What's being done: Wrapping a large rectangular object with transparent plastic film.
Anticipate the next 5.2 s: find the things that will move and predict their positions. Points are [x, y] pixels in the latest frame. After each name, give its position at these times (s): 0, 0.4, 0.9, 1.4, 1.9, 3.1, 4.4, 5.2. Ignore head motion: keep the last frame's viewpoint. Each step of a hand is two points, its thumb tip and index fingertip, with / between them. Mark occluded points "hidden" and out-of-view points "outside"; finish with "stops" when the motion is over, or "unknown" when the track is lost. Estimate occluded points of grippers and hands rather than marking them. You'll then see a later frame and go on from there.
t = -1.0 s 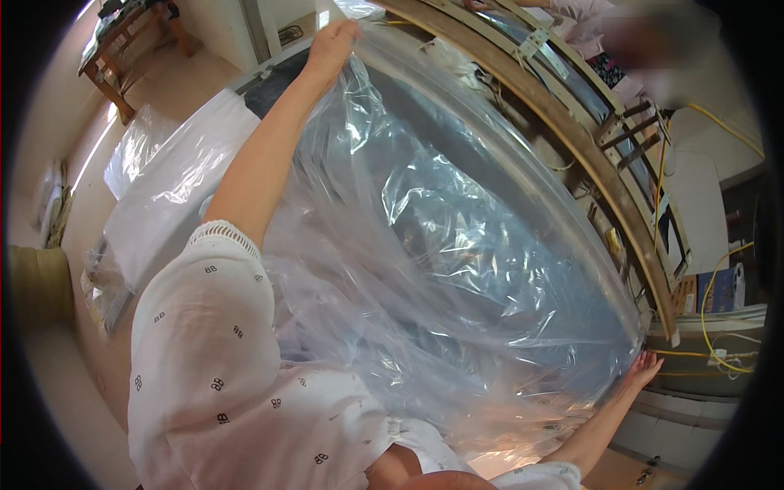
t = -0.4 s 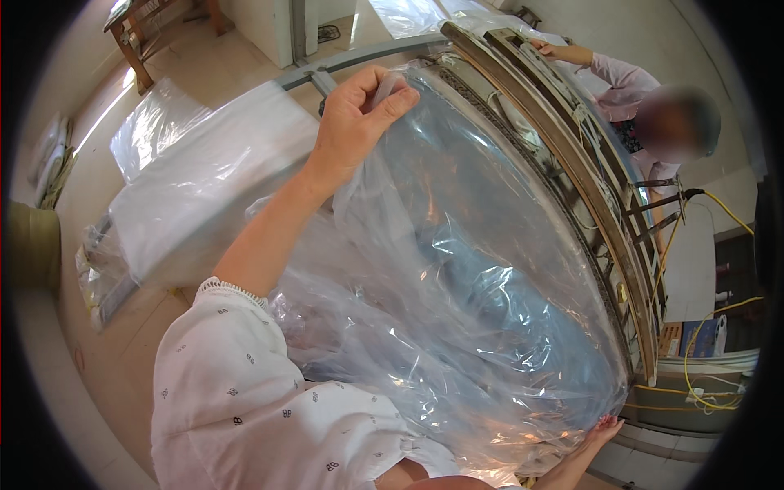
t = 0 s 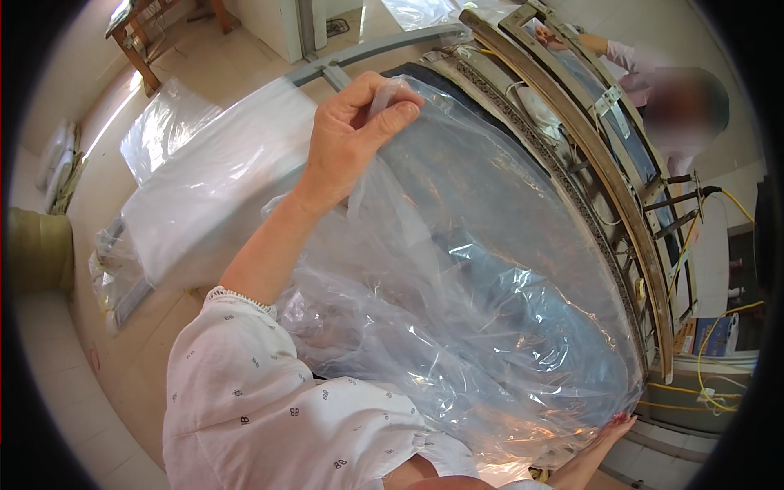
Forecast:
large transparent plastic sheet: [459, 288] [464, 301] [517, 373] [535, 407] [555, 397] [486, 362] [502, 313] [516, 314]
left hand: [410, 113]/[409, 108] [412, 121]/[412, 107] [294, 12]/[284, 4] [570, 261]/[574, 246] [574, 253]/[571, 248] [302, 221]/[307, 217] [524, 117]/[510, 112] [509, 108]/[492, 105]
right hand: [636, 415]/[627, 411] [632, 419]/[625, 411] [620, 465]/[621, 452] [573, 452]/[585, 450] [616, 434]/[612, 434] [595, 312]/[593, 314] [633, 315]/[634, 322] [639, 328]/[632, 336]

